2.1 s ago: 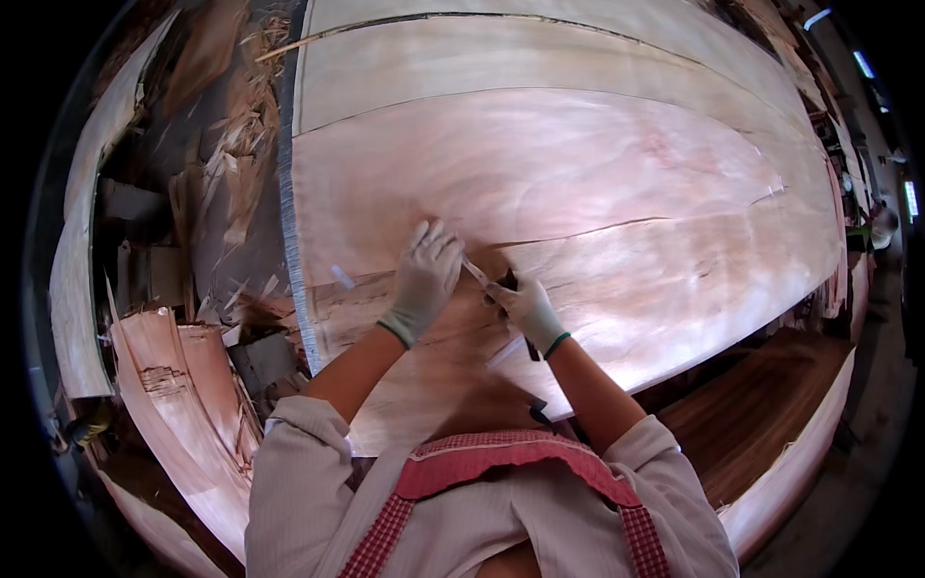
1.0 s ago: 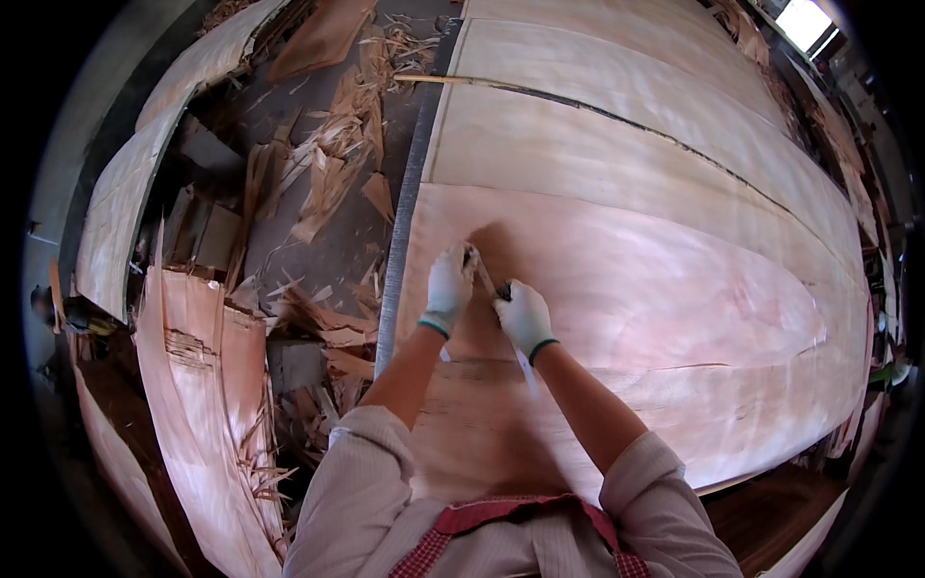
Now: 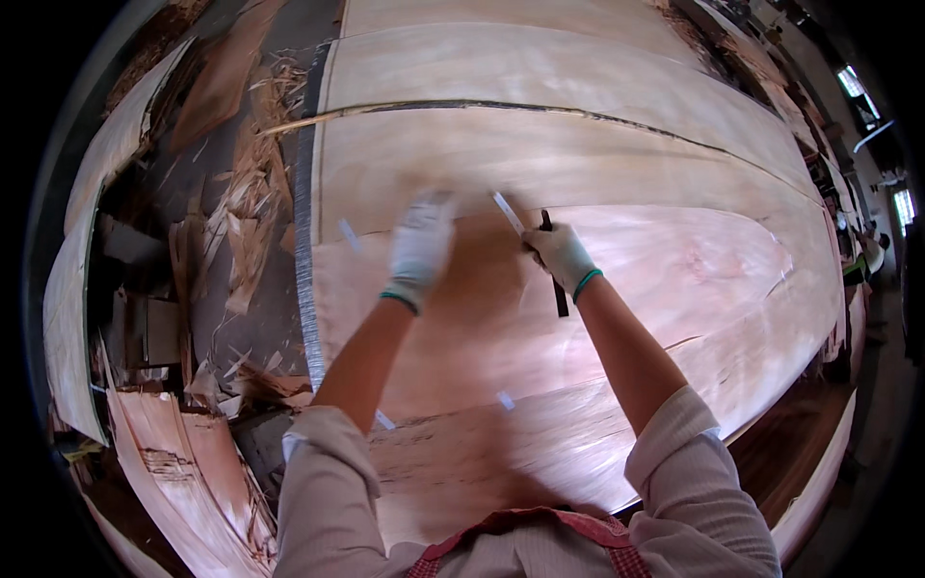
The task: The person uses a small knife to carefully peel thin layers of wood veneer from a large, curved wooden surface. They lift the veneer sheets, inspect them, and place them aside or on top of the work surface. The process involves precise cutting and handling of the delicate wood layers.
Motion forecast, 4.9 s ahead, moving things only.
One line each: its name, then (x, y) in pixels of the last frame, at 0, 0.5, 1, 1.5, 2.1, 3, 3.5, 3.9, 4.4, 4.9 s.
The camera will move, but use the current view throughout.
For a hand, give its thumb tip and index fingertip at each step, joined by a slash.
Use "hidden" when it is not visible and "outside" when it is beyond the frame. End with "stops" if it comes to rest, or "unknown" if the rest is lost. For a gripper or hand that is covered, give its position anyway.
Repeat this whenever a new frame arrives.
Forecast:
small black knife: (555, 267) (641, 320) (674, 425) (690, 389) (740, 333) (715, 262) (747, 321) (724, 434) (576, 454) (501, 460)
strip of white tape: (512, 217) (624, 306) (659, 413) (682, 367) (696, 315) (707, 255) hidden hidden hidden hidden
left hand: (448, 226)/(449, 196) (607, 317)/(613, 306) (657, 394)/(654, 391) (681, 336)/(687, 323) (715, 351)/(716, 330) (702, 225)/(704, 213) (622, 240)/(618, 216) (478, 491)/(446, 478) unknown
right hand: (525, 234)/(524, 244) (630, 329)/(634, 325) (665, 424)/(661, 428) (682, 382)/(678, 387) (736, 332)/(736, 333) (711, 224)/(708, 232) (745, 296)/(739, 300) (720, 410)/(710, 421) (561, 456)/(563, 443) (489, 465)/(496, 456)

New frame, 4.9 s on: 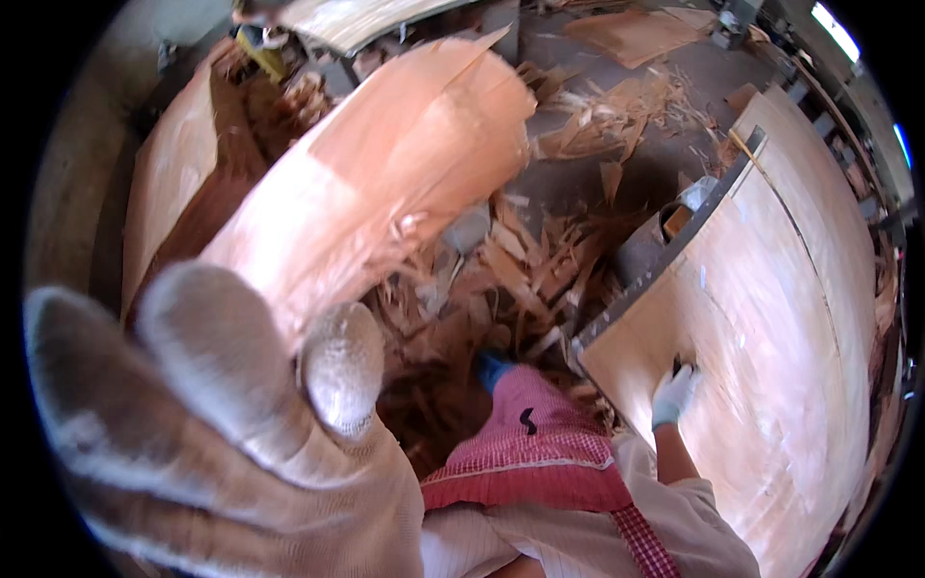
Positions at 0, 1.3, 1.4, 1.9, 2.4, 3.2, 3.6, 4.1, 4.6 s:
small black knife: (676, 367) (725, 222) (748, 198) (763, 195) (738, 178) (749, 258) (723, 247) (745, 215) (670, 445)
long bamboo stick: (802, 238) (802, 238) (802, 238) (820, 247) (826, 220) (734, 143) (744, 141) (727, 174) (567, 387)
large veneer sheet with taped pink patch: (773, 325) (773, 325) (773, 325) (773, 325) (774, 330) (749, 399) (762, 387) (756, 395) (728, 464)
right hand: (666, 365)/(675, 362) (744, 219)/(733, 215) (764, 196)/(753, 192) (776, 197)/(767, 195) (752, 186)/(740, 182) (747, 247)/(741, 252) (726, 242)/(723, 243) (753, 203)/(743, 215) (695, 425)/(691, 419)

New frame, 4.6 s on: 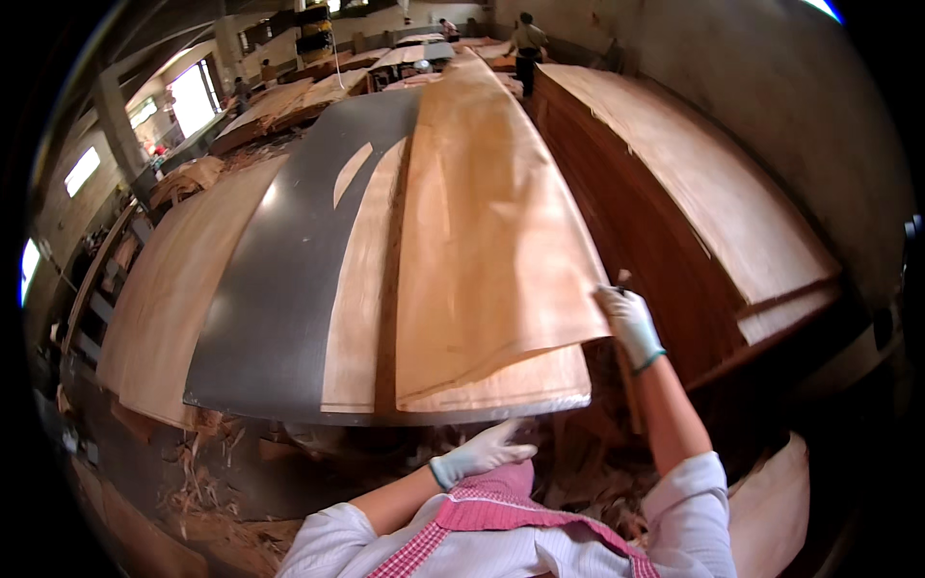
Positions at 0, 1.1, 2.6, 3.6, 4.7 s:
small black knife: (622, 293) (825, 257) (842, 263) (833, 257) (826, 265)
long bamboo stick: (626, 379) (832, 294) hidden hidden hidden
large veneer sheet with taped pink patch: (491, 224) (654, 180) (721, 209) (712, 205) (700, 241)
left hand: (532, 450)/(534, 424) (607, 279)/(600, 280) (765, 292)/(755, 285) (758, 290)/(745, 288) (737, 309)/(736, 316)
right hand: (597, 289)/(589, 294) (819, 239)/(819, 247) (841, 263)/(842, 262) (833, 259)/(835, 258) (826, 266)/(827, 263)

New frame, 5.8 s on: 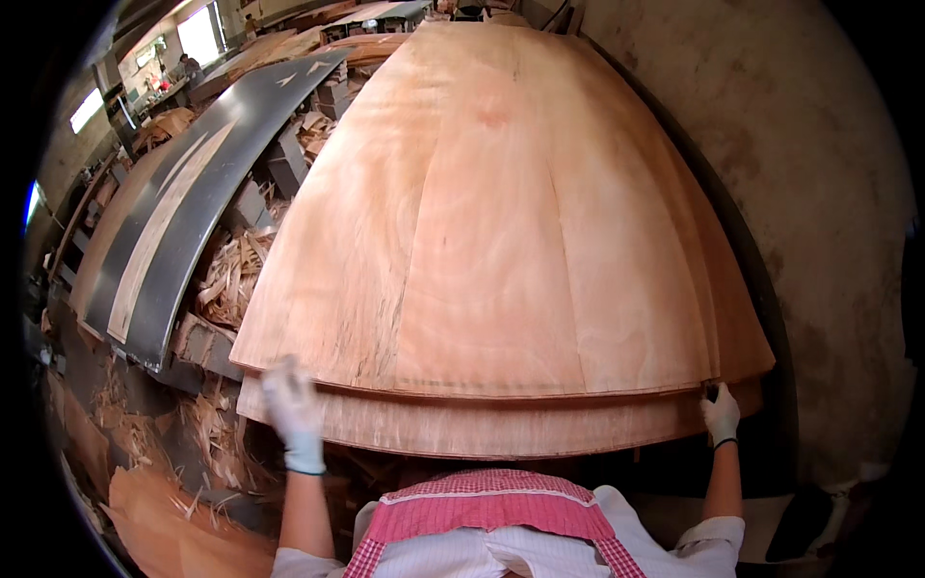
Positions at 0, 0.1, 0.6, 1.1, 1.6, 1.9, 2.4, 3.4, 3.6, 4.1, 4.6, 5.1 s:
small black knife: (711, 392) (714, 395) (783, 434) (764, 335) (610, 325) (482, 292) (154, 334) (129, 332) (124, 326) (115, 313) (88, 336) (96, 329)
long bamboo stick: hidden hidden (778, 387) (723, 205) (515, 156) (422, 136) (148, 229) (82, 285) (81, 281) (76, 293) (76, 303) (75, 294)
long narrow veneer offcut: (159, 224) (159, 224) (159, 224) (159, 224) (159, 224) (159, 224) (159, 224) (136, 288) (150, 296) (119, 309) (85, 304) (90, 322)
left hand: (310, 369)/(298, 359) (352, 372)/(335, 355) (389, 380)/(369, 358) (388, 377)/(368, 355) (312, 428)/(303, 407) (212, 473)/(210, 464) (138, 372)/(142, 362) (87, 393)/(88, 396) (83, 380)/(84, 382) (77, 376)/(77, 378) (73, 363)/(74, 364) (69, 332)/(70, 334)
right hand: (708, 394)/(718, 390) (710, 397)/(717, 397) (779, 435)/(787, 434) (760, 336)/(768, 336) (586, 285)/(591, 305) (462, 253)/(464, 274) (148, 338)/(152, 345) (128, 331)/(132, 331) (144, 283)/(151, 282) (114, 313)/(116, 313) (85, 339)/(90, 340) (94, 332)/(97, 332)

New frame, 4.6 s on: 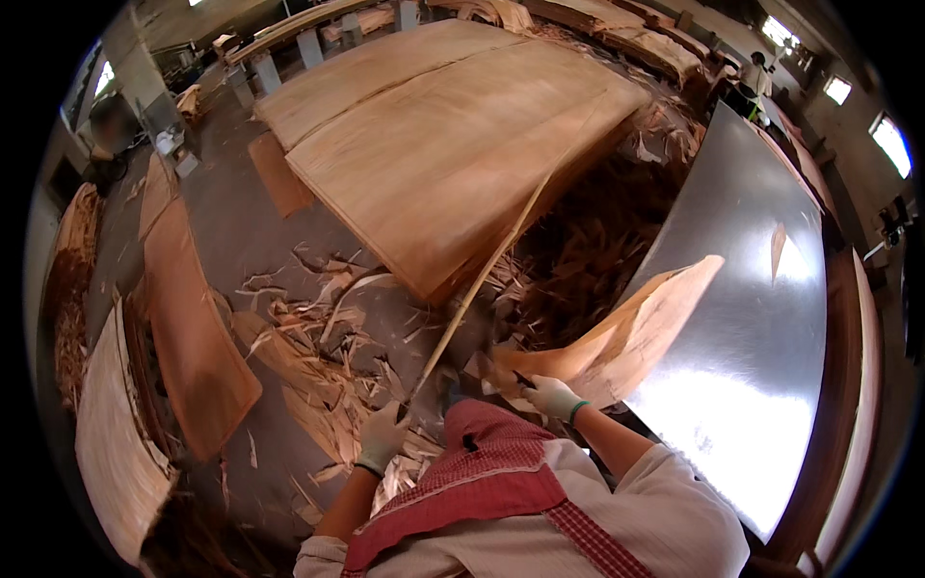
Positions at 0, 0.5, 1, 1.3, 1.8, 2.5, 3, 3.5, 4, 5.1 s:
small black knife: (523, 380) (455, 300) (444, 307) (441, 298) (446, 275) (363, 205) (358, 196) (384, 203) (448, 192) (778, 476)
long bamboo stick: (499, 253) (428, 179) (428, 218) (416, 218) (410, 209) (361, 256) (354, 242) (333, 238) (395, 245) hidden
long narrow veneer offcut: (622, 347) (556, 387) stops
large veneer sheet with dark crack: (455, 152) (455, 152) (413, 199) (407, 198) (399, 191) (450, 195) (436, 173) (429, 148) (420, 118) (678, 256)
left hand: (410, 417)/(402, 411) (360, 264)/(355, 264) (362, 277)/(361, 280) (352, 273)/(351, 276) (361, 239)/(361, 252) (353, 259)/(349, 265) (358, 242)/(359, 246) (357, 219)/(358, 228) (306, 208)/(319, 212) (514, 245)/(516, 241)
right hand: (520, 390)/(529, 394) (448, 305)/(453, 306) (435, 300)/(442, 311) (435, 298)/(441, 301) (440, 272)/(450, 277) (363, 206)/(366, 208) (352, 197)/(366, 200) (376, 198)/(384, 207) (437, 192)/(435, 195) (770, 472)/(766, 483)

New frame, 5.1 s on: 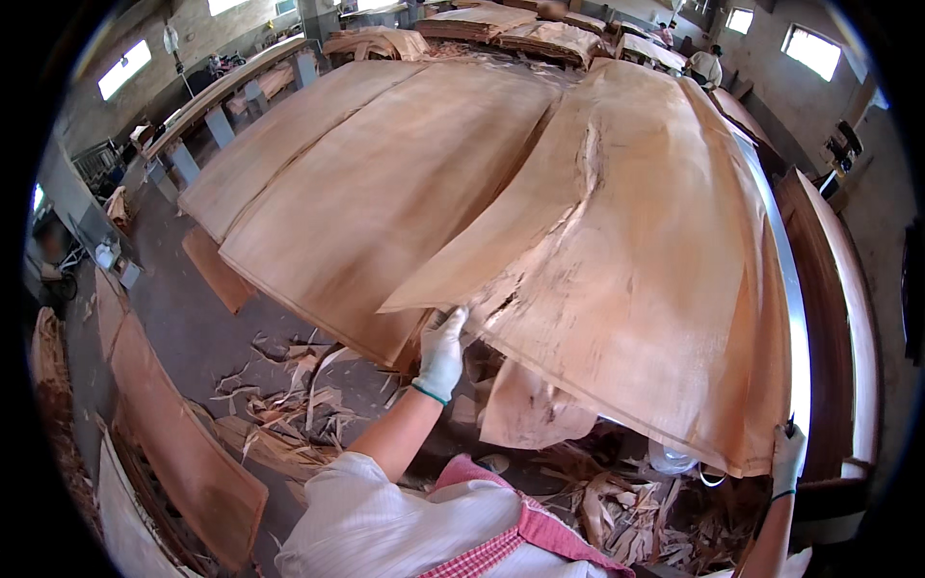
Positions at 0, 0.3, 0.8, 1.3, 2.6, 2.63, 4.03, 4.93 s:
small black knife: (789, 428) (808, 426) (796, 411) (765, 444) (782, 504) (785, 505) outside hidden
long bamboo stick: hidden hidden hidden hidden (807, 403) (810, 400) hidden (856, 354)
large veneer sheet with dark crack: (629, 260) (685, 289) (710, 294) (717, 291) (753, 310) stops
reddish veneer strip: hidden hidden hidden hidden hidden hidden outside (835, 519)
left hand: (461, 310)/(463, 304) (574, 349)/(573, 345) (610, 395)/(604, 390) (599, 413)/(593, 410) (677, 426)/(667, 405) (677, 426)/(667, 405) (792, 515)/(794, 513) (832, 499)/(831, 497)
right hand: (780, 427)/(779, 438) (803, 425)/(803, 431) (794, 412)/(793, 418) (764, 444)/(767, 448) (780, 505)/(781, 508) (781, 504)/(783, 507) outside unknown

